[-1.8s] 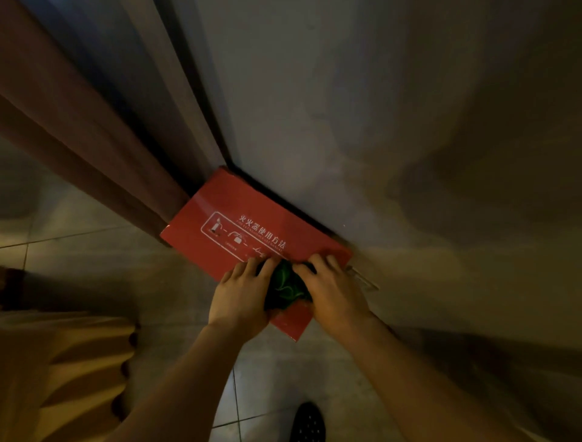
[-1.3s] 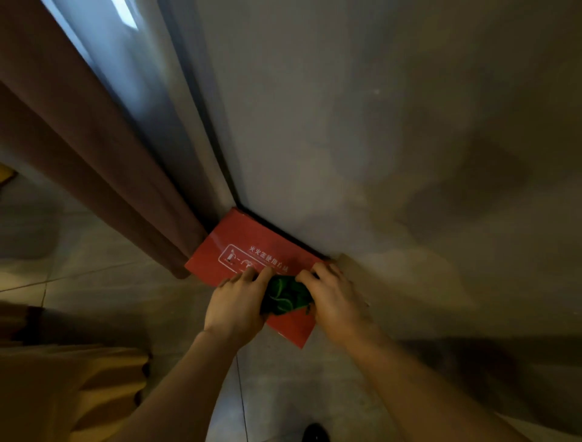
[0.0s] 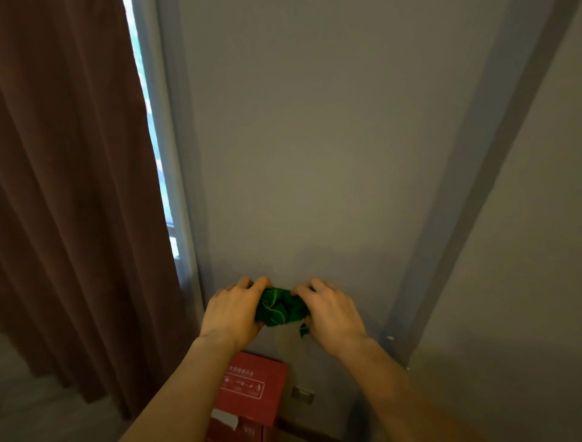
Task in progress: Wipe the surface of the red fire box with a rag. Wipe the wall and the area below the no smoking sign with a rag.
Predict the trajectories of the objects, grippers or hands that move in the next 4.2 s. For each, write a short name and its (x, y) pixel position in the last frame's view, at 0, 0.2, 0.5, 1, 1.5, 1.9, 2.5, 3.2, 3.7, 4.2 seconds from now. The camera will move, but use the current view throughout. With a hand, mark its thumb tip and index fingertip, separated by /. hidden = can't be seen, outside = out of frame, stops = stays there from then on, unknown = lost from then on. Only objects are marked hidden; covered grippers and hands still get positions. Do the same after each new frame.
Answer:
green rag: (281, 306) (314, 304) (413, 313) outside outside outside outside outside outside outside
left hand: (267, 317)/(268, 285) (298, 313)/(299, 282) (389, 319)/(393, 287) outside outside (560, 334)/(572, 302) (565, 377)/(578, 342) outside/(497, 435) outside outside
right hand: (312, 315)/(295, 290) (343, 318)/(328, 289) (444, 328)/(426, 297) outside outside outside outside outside outside outside

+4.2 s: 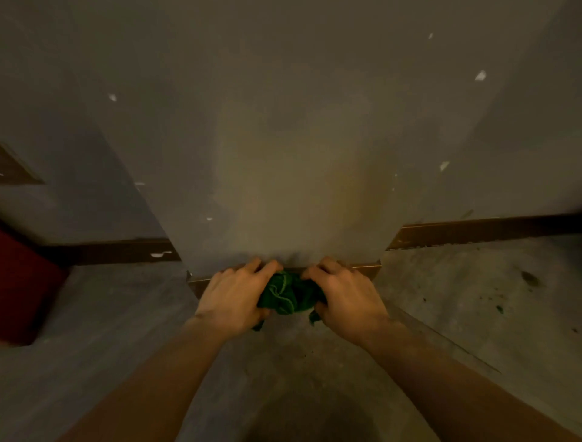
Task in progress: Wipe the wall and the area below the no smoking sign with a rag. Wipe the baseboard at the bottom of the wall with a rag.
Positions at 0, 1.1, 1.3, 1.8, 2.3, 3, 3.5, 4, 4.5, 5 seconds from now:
green rag: (289, 293) (290, 298) (289, 304) (300, 321) (298, 317) (277, 297) (279, 299) (284, 292) (324, 287) (340, 287)
left hand: (272, 308)/(280, 269) (292, 312)/(284, 282) (300, 334)/(280, 286) (295, 344)/(266, 292) (295, 337)/(264, 297) (297, 339)/(260, 300) stops
right hand: (314, 300)/(301, 274) (270, 315)/(285, 276) (283, 318)/(284, 286) (302, 333)/(288, 297) (312, 334)/(288, 300) (278, 308)/(261, 291) (282, 323)/(263, 292) (295, 302)/(269, 295) (331, 303)/(314, 294) (348, 307)/(328, 293)

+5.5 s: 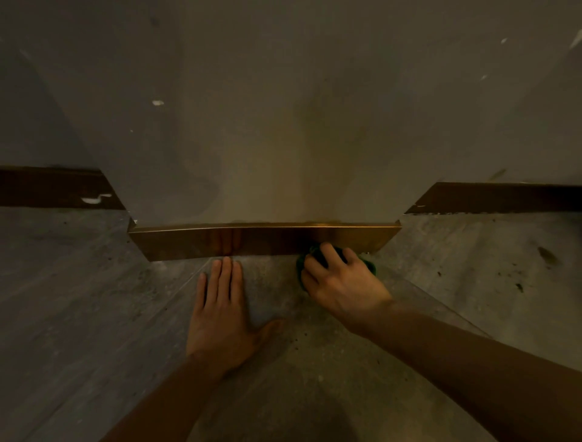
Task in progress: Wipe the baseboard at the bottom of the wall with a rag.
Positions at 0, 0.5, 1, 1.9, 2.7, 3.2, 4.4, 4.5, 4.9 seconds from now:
green rag: (329, 264) (284, 271) (268, 291) (339, 236) (497, 232) (488, 243) (453, 225) (449, 225) (433, 210)
left hand: (284, 318)/(236, 260) (290, 322)/(245, 252) (271, 312)/(267, 268) (318, 235)/(332, 201) (462, 233)/(488, 194) (468, 252)/(480, 224) (460, 258)/(417, 211) (457, 258)/(413, 214) (451, 259)/(397, 221)
right hand: (332, 292)/(310, 266) (285, 313)/(271, 269) (274, 305)/(263, 250) (383, 240)/(353, 197) (527, 232)/(515, 187) (502, 249)/(491, 220) (455, 248)/(455, 204) (453, 251)/(453, 206) (426, 210)/(411, 205)

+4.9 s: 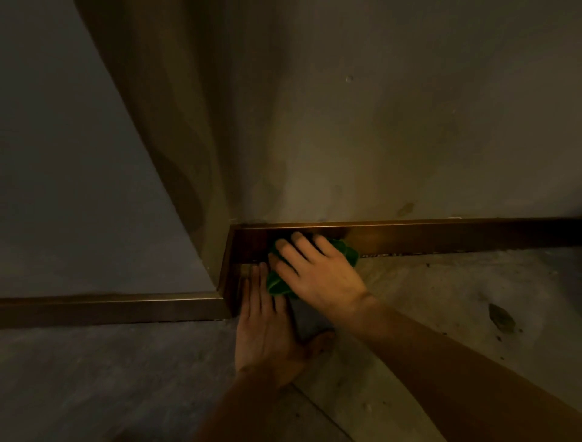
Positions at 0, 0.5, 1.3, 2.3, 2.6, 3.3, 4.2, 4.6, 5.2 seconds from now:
green rag: (307, 262) (337, 264) (389, 274) (317, 343) (307, 354) outside outside outside outside
left hand: (334, 331)/(277, 272) (334, 333)/(275, 268) (333, 334)/(275, 265) (299, 347)/(306, 300) (282, 348)/(297, 299) outside outside outside outside
right hand: (292, 265)/(281, 255) (321, 263)/(315, 255) (399, 292)/(378, 249) (328, 361)/(319, 309) (342, 371)/(308, 302) (41, 377)/outside outside outside outside

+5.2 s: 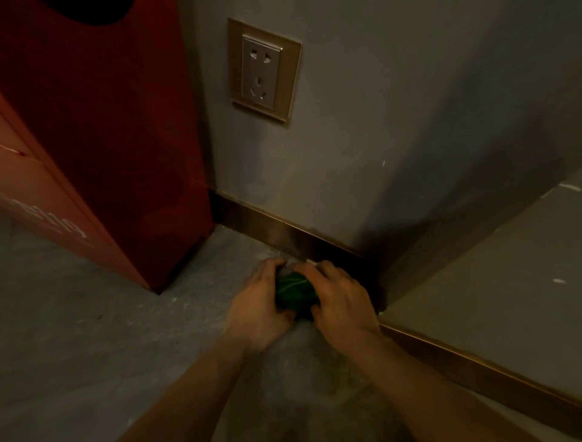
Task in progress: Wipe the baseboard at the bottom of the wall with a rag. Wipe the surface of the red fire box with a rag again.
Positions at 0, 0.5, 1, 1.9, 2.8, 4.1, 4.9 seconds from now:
green rag: (296, 292) (302, 267) (303, 260) (340, 263) (340, 278) (297, 365) outside
left hand: (302, 308)/(291, 263) (313, 328)/(271, 274) (312, 329)/(270, 273) (311, 330)/(271, 273) (312, 336)/(273, 274) (274, 367)/(279, 345) outside
right hand: (310, 300)/(294, 261) (291, 283)/(279, 270) (292, 280)/(281, 257) (321, 287)/(321, 278) (310, 314)/(305, 290) (299, 413)/(297, 344) unknown

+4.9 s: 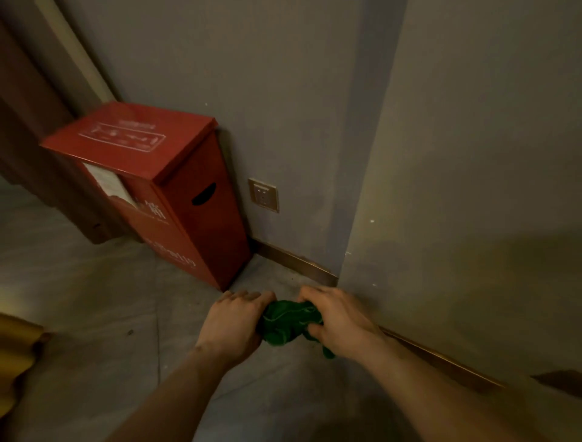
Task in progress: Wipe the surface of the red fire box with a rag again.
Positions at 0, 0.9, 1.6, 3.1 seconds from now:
green rag: (289, 322) hidden hidden (133, 115)

